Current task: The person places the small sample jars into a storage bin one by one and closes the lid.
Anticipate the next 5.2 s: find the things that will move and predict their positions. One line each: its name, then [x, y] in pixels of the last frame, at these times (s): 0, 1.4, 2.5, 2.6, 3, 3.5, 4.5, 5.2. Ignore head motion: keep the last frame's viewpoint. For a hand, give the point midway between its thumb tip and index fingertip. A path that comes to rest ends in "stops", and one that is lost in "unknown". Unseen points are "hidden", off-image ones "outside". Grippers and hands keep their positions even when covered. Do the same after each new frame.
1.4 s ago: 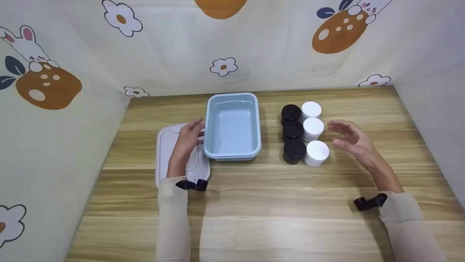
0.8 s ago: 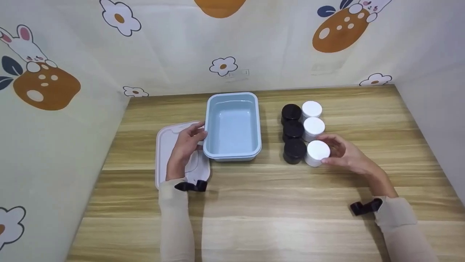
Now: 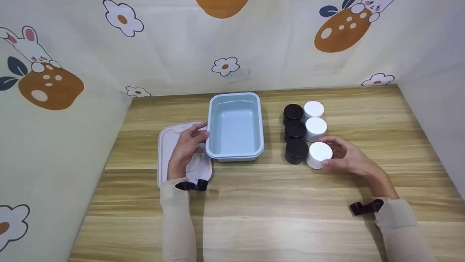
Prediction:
small white jar: [320, 155] [304, 135] [267, 123] [264, 122] [253, 122] [239, 128] [227, 137] [224, 139]
right hand: [319, 154] [302, 134] [264, 122] [261, 121] [249, 123] [234, 130] [222, 139] [220, 140]

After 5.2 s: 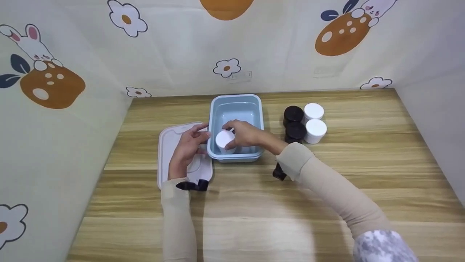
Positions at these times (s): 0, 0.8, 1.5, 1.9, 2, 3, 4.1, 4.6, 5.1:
small white jar: [315, 131] [315, 131] [315, 131] [315, 131] [315, 131] [316, 130] [318, 128] [318, 121] [307, 110]
right hand: [221, 140] [235, 128] [280, 118] [309, 116] [312, 117] [316, 129] [316, 128] [316, 122] [305, 111]

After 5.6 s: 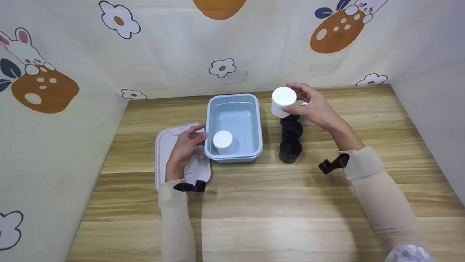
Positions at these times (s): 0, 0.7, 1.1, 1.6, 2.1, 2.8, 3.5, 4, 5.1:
small white jar: [283, 101] [256, 107] [244, 111] [234, 116] [228, 121] [227, 123] stops
right hand: [282, 99] [255, 108] [242, 113] [232, 117] [225, 124] [225, 125] [229, 122] [240, 108] [296, 107]

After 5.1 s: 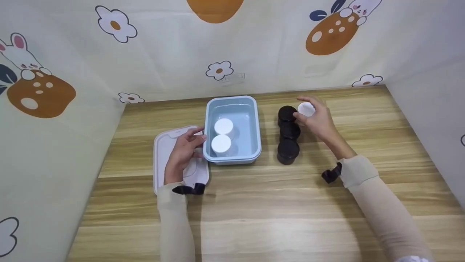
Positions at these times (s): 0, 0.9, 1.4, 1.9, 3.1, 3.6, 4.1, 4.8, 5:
small white jar: [306, 110] [307, 112] [307, 107] [303, 98] [255, 92] [237, 100] [229, 107] [227, 109] [226, 111]
right hand: [293, 108] [304, 112] [304, 106] [300, 97] [251, 92] [233, 99] [227, 109] [225, 112] [225, 112]

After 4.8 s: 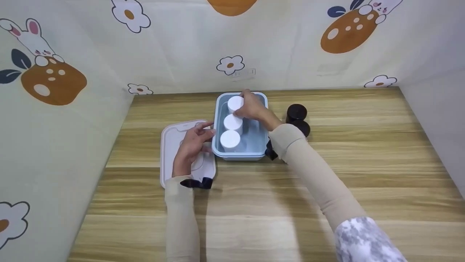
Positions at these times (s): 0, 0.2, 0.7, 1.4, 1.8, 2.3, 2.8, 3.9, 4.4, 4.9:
small black jar: [296, 151] [296, 151] [296, 151] [296, 151] [296, 151] [296, 151] [296, 151] [296, 151] [295, 148] [287, 130]
right hand: [234, 108] [234, 108] [239, 109] [242, 107] [252, 112] [280, 126] [295, 137] [296, 153] [296, 149] [286, 130]

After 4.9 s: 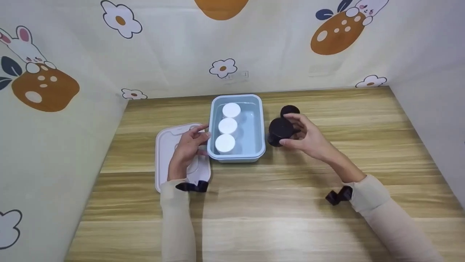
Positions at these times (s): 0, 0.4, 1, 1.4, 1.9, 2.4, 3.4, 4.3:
small black jar: [280, 131] [266, 127] [249, 129] [244, 137] [245, 143] stops
right hand: [280, 131] [264, 127] [246, 130] [242, 140] [244, 145] [242, 143] [285, 121] [292, 133]

